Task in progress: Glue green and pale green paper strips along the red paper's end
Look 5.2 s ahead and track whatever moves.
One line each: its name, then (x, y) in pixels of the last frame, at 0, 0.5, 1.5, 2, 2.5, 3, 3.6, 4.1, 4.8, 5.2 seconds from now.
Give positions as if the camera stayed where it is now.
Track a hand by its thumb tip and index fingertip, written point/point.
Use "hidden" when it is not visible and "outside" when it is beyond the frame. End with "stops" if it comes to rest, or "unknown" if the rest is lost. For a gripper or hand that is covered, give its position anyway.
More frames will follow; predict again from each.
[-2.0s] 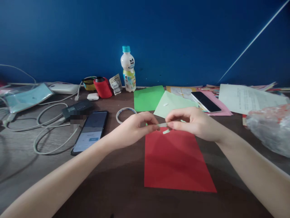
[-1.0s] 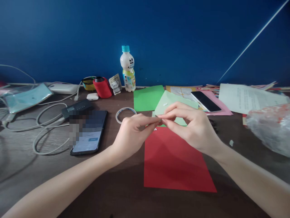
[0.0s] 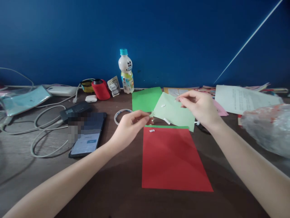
pale green paper strip: (151, 116) (136, 99) (132, 107) (142, 106) (153, 116) (167, 119) (163, 135) (156, 130) stops
small white tape backing scrap: (152, 130) (152, 130) (148, 127) (193, 94) hidden hidden hidden hidden hidden hidden
left hand: (149, 117)/(153, 121) (133, 102)/(132, 106) (129, 97)/(132, 102) (133, 102)/(134, 109) (152, 104)/(150, 112) (164, 102)/(163, 111) (142, 136)/(146, 138) (135, 131)/(137, 130) (136, 134)/(138, 135) (136, 134)/(139, 137)
right hand: (180, 100)/(178, 103) (170, 114)/(170, 115) (147, 131)/(148, 133) (192, 98)/(186, 96) (180, 100)/(172, 101) (168, 124)/(159, 121) (185, 133)/(177, 135) (179, 128)/(177, 130) (183, 131)/(175, 134) (182, 130)/(174, 133)

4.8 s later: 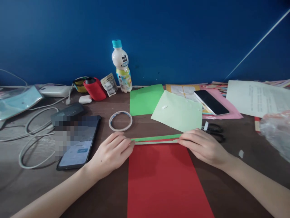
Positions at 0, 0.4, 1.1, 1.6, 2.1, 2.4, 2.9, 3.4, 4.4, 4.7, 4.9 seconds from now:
right hand: (188, 141)/(178, 144) (186, 141)/(176, 143) (185, 141)/(177, 143) (186, 140)/(178, 142) (186, 139)/(176, 141) (185, 138)/(177, 140) (186, 139)/(177, 142) (186, 137)/(178, 140) (187, 137)/(180, 137) (189, 143)/(176, 142) (189, 140)/(176, 137)

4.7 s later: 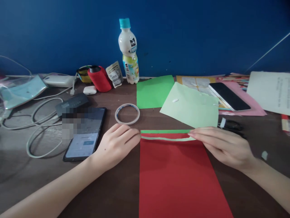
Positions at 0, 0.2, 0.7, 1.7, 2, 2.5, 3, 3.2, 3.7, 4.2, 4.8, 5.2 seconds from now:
pale green paper strip: (166, 139) (167, 135) (169, 132) (172, 131) (171, 132) (170, 132) (172, 132) (171, 133) (169, 135) stops
left hand: (135, 138)/(139, 139) (136, 136)/(140, 137) (135, 135)/(138, 137) (144, 132)/(147, 130) (144, 131)/(144, 133) (142, 133)/(143, 136) (142, 133)/(142, 136) stops
right hand: (205, 140)/(191, 138) (205, 136)/(192, 132) (213, 132)/(199, 130) (200, 129)/(197, 126) (197, 129)/(197, 127) (196, 131)/(196, 132) (199, 132)/(200, 132) (199, 133)/(197, 131) (194, 135)/(197, 135) (189, 138)/(195, 138) stops

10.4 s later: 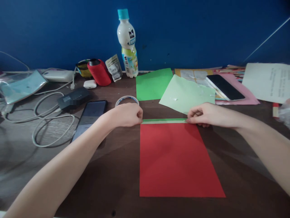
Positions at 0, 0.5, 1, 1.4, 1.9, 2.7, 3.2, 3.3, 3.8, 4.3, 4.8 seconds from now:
left hand: (139, 120)/(137, 124) (140, 121)/(136, 123) (137, 120)/(148, 123) (144, 132)/(148, 133) (150, 136)/(159, 123) (155, 136)/(164, 121) (154, 137)/(163, 121) (153, 137)/(163, 122) (154, 137)/(162, 123) (158, 136)/(162, 126) (167, 141)/(168, 122)
right hand: (186, 123)/(191, 124) (185, 122)/(190, 124) (186, 122)/(190, 123) (186, 123)/(191, 123) (187, 121)/(191, 123) (189, 121)/(195, 124) (189, 120)/(197, 123) (189, 121)/(199, 122) (193, 122)/(212, 118) (179, 118)/(195, 120) (179, 115)/(197, 119)

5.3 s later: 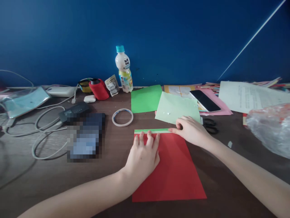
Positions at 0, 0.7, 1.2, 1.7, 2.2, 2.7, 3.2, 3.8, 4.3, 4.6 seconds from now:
pale green paper strip: (156, 132) (156, 132) (157, 129) (154, 129) (157, 128) (139, 147) (166, 189) (163, 178) (152, 171) (150, 171)
red paper with green edge: (164, 163) (164, 163) (158, 158) (158, 158) (161, 158) (164, 167) (172, 162) (161, 152) (151, 146) (149, 147)
pale green paper sheet: (178, 108) (178, 108) (177, 108) (178, 107) (179, 107) (179, 106) (186, 102) (192, 103) (194, 105) (194, 105)
left hand: (155, 150)/(158, 135) (143, 147)/(147, 134) (140, 141)/(145, 130) (128, 131)/(137, 122) (153, 132)/(153, 124) (145, 143)/(142, 137) (143, 195)/(148, 201) (139, 160)/(154, 145) (138, 147)/(142, 137) (141, 110)/(143, 100)
right hand: (168, 127)/(181, 130) (176, 128)/(188, 131) (177, 122)/(174, 118) (177, 121)/(173, 115) (177, 121)/(173, 115) (177, 121)/(173, 115) (184, 116)/(178, 113) (181, 112)/(179, 106) (157, 107)/(154, 109) (155, 103)/(152, 104)

